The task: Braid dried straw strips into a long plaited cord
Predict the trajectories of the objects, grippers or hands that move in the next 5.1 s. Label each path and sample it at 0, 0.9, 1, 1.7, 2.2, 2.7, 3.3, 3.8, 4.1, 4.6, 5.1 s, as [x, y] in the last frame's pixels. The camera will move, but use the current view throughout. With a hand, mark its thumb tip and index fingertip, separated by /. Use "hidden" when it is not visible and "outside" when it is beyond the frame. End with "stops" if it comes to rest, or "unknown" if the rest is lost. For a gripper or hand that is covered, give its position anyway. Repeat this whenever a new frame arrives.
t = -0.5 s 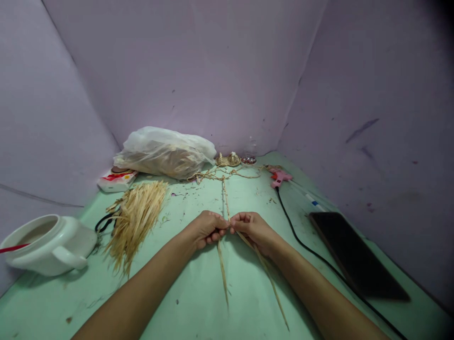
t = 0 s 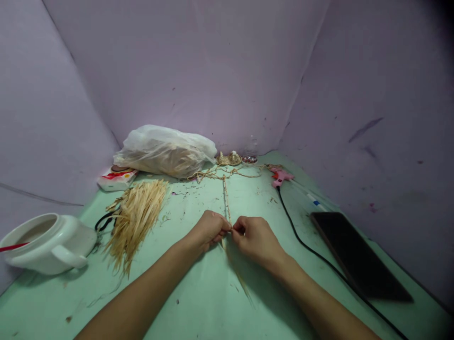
left hand: [228, 229]/[225, 228] [228, 228]/[227, 229] [227, 229]/[227, 230] [227, 240]/[226, 243] [224, 226]/[226, 222] [228, 232]/[225, 232] [227, 232]/[224, 233] [226, 233]/[224, 233] [227, 232]/[225, 234] [222, 233]/[223, 238] unknown
right hand: [235, 231]/[233, 236] [235, 217]/[234, 224] [228, 225]/[229, 232] [231, 229]/[232, 231] [231, 228]/[234, 233] [233, 228]/[232, 231] [232, 236]/[232, 239] [224, 240]/[232, 246] [227, 228]/[229, 233] [228, 228]/[232, 233] [229, 231]/[231, 233]

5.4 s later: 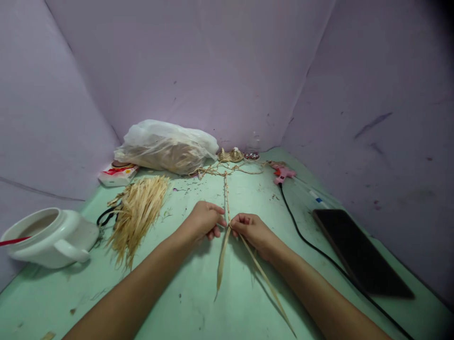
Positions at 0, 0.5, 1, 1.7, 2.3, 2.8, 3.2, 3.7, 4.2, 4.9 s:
left hand: [227, 223]/[228, 218] [227, 228]/[226, 230] [227, 231]/[227, 232] [228, 230]/[226, 230] [224, 233]/[225, 238] [230, 244]/[231, 248] [227, 223]/[230, 224] [225, 233]/[224, 233] stops
right hand: [231, 224]/[234, 231] [234, 226]/[232, 230] [232, 232]/[232, 239] [235, 220]/[234, 221] [232, 230]/[233, 232] [233, 231]/[234, 229] [229, 227]/[233, 230] [233, 230]/[229, 232] [236, 230]/[238, 236] [235, 232]/[236, 240]

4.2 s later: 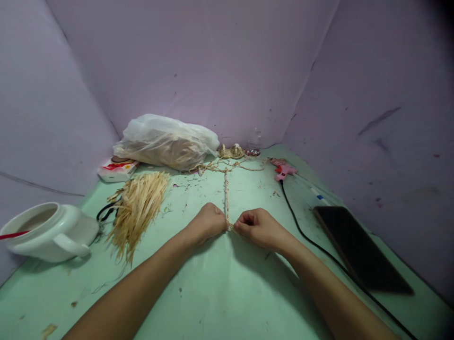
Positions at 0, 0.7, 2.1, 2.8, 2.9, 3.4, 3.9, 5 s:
left hand: [224, 229]/[224, 228] [225, 229]/[225, 229] [227, 227]/[228, 228] [225, 230]/[227, 229] [226, 229]/[226, 229] [226, 229]/[228, 232] [229, 244]/[230, 246] [227, 230]/[228, 231]
right hand: [236, 226]/[238, 233] [235, 228]/[235, 236] [238, 227]/[237, 231] [227, 231]/[228, 236] [233, 217]/[234, 224] [231, 225]/[234, 230] [233, 228]/[233, 227] [236, 226]/[233, 229]

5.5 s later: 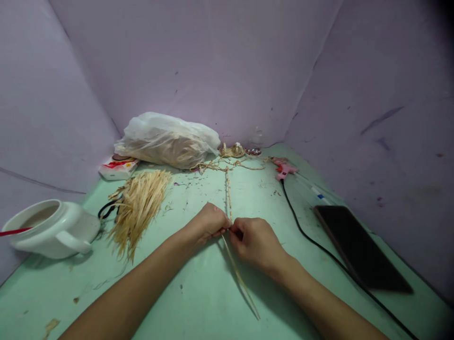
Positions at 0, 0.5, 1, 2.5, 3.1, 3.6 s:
left hand: [228, 228]/[227, 228] [230, 227]/[227, 228] [224, 231]/[224, 237] [228, 229]/[228, 231] [228, 230]/[229, 230] [226, 232]/[229, 235]
right hand: [234, 234]/[232, 241] [234, 216]/[234, 222] [231, 225]/[233, 227] [235, 228]/[236, 235] [235, 225]/[236, 231] [232, 228]/[232, 232]

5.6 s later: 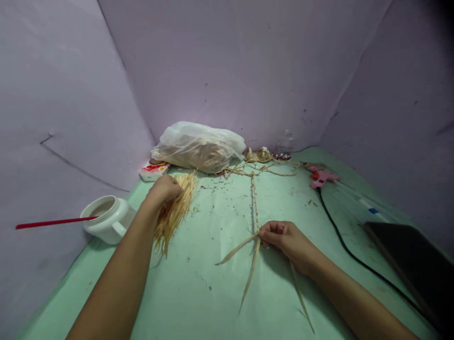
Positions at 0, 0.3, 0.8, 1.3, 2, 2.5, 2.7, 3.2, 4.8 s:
single dried straw strip: hidden hidden hidden [186, 198] [257, 263] [258, 282] [283, 286] [286, 289] [305, 315]
left hand: [181, 193]/[178, 193] [181, 190]/[178, 192] [191, 195]/[193, 195] [192, 182]/[193, 184] [253, 237]/[252, 244] [258, 228]/[257, 231] [258, 223]/[256, 229] [260, 231]/[259, 231] unknown

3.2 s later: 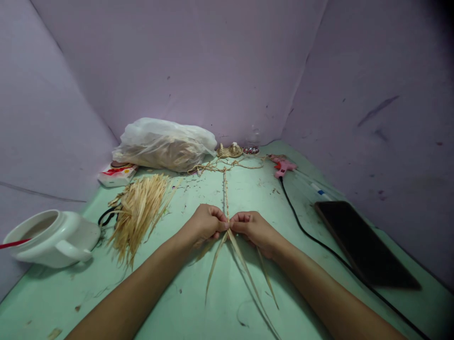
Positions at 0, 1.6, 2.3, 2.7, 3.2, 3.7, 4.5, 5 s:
single dried straw strip: [250, 277] [266, 297] [272, 270] hidden hidden hidden [275, 282] [264, 282]
right hand: [230, 227]/[232, 229] [231, 229]/[232, 228] [229, 227]/[230, 228] [231, 224]/[230, 229] [236, 226]/[235, 231] [234, 240]/[231, 247] [229, 232]/[229, 230] [228, 228]/[231, 233]

